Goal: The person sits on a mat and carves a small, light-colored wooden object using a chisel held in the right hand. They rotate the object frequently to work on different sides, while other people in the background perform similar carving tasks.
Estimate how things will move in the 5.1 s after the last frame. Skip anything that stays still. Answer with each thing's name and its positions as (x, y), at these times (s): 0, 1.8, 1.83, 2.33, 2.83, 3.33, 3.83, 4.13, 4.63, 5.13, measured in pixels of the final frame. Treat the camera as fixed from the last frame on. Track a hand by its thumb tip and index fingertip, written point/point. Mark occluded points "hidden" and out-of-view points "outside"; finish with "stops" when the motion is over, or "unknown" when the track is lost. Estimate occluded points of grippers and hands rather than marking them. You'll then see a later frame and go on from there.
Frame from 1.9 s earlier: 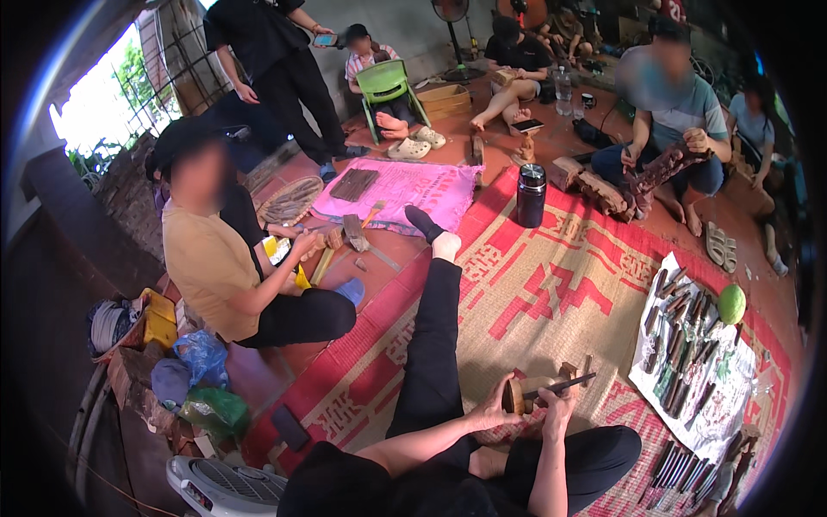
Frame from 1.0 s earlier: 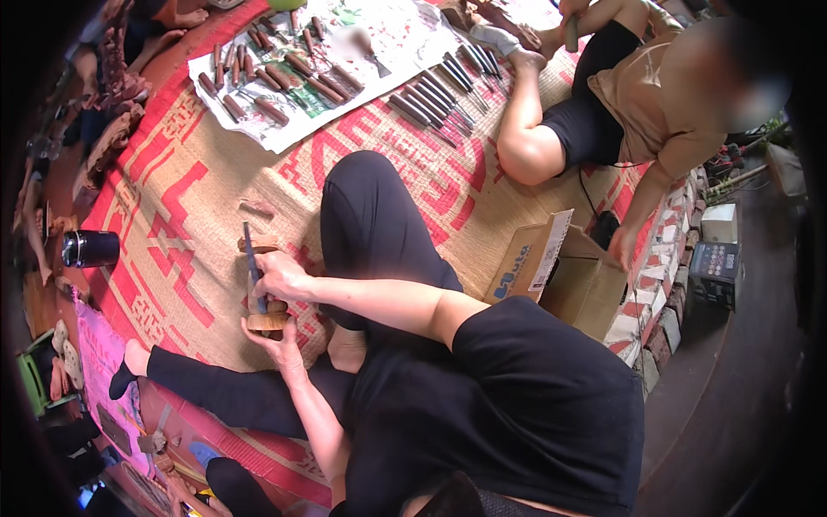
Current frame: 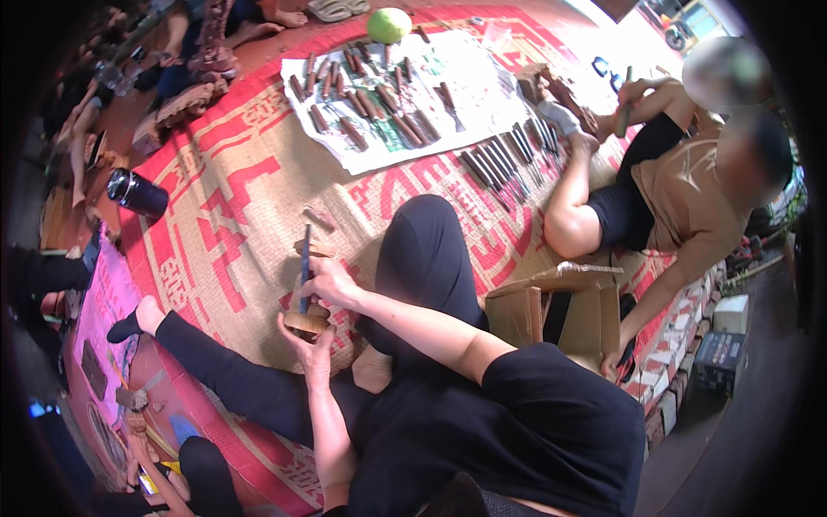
left hand: (332, 328)/(281, 315) (347, 321)/(287, 312) (347, 320)/(287, 311) (349, 321)/(289, 312) (356, 321)/(294, 310) (353, 322)/(294, 311) (351, 319)/(292, 310) (346, 319)/(290, 309) stops
right hand: (301, 295)/(306, 286) (304, 285)/(302, 270) (304, 285)/(301, 267) (303, 290)/(304, 283) (306, 284)/(310, 275) (304, 289)/(308, 279) (307, 284)/(306, 271) (305, 282)/(306, 269) (298, 291)/(301, 281) (304, 284)/(305, 269)

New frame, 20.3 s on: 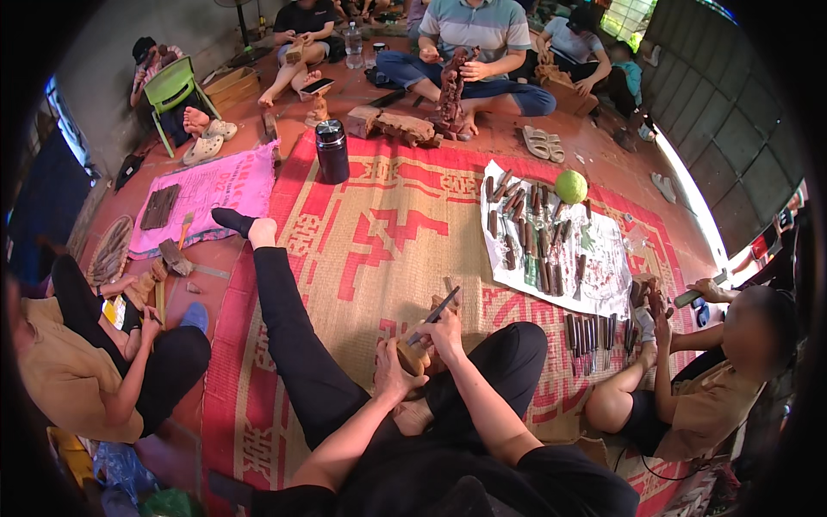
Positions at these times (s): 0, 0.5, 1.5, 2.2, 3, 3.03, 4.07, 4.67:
light wooden carved figurine: (425, 339) (425, 338) (423, 336) (419, 333) (417, 330) (416, 331) (415, 324) (406, 313)
flat dark metal carving blade: (434, 315) (428, 318) (430, 318) (427, 315) (430, 310) (427, 310) (469, 308) (460, 312)
left hand: (426, 380)/(396, 339) (425, 381)/(396, 339) (423, 377)/(395, 336) (423, 370)/(388, 331) (421, 367)/(385, 328) (420, 366)/(384, 328) (415, 358)/(390, 329) (394, 333)/(391, 324)
right hand: (419, 325)/(428, 320) (414, 327)/(424, 323) (417, 328)/(425, 321) (414, 327)/(424, 317) (416, 322)/(425, 311) (414, 322)/(424, 312) (458, 313)/(464, 311) (450, 318)/(454, 315)

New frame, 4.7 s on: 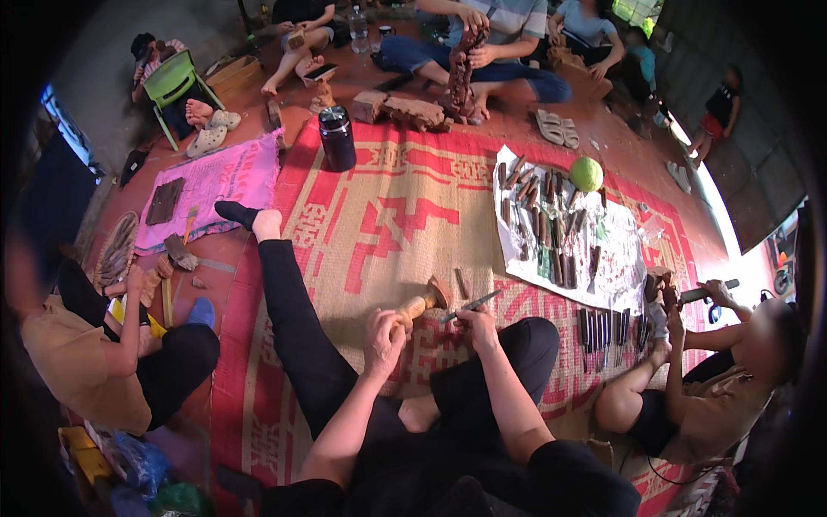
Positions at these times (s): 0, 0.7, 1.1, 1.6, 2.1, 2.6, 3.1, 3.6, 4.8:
light wooden carved figurine: (415, 308) (404, 305) (404, 304) (403, 306) (405, 307) (405, 303) (410, 286) (439, 267) (419, 332)
flat dark metal carving blade: (470, 306) (471, 305) (466, 307) (460, 309) (458, 307) (456, 304) (468, 301) (469, 302) (437, 321)
left hand: (402, 328)/(399, 320) (392, 331)/(377, 310) (388, 329)/(380, 311) (378, 318)/(375, 307) (402, 323)/(391, 299) (403, 322)/(390, 294) (419, 300)/(408, 285) (428, 281)/(455, 274) (424, 346)/(418, 327)
right hand: (460, 312)/(465, 309) (459, 309)/(461, 309) (455, 312)/(457, 311) (452, 318)/(454, 314) (447, 315)/(451, 314) (443, 310)/(446, 309) (457, 303)/(459, 301) (457, 304)/(459, 302) (425, 337)/(433, 332)

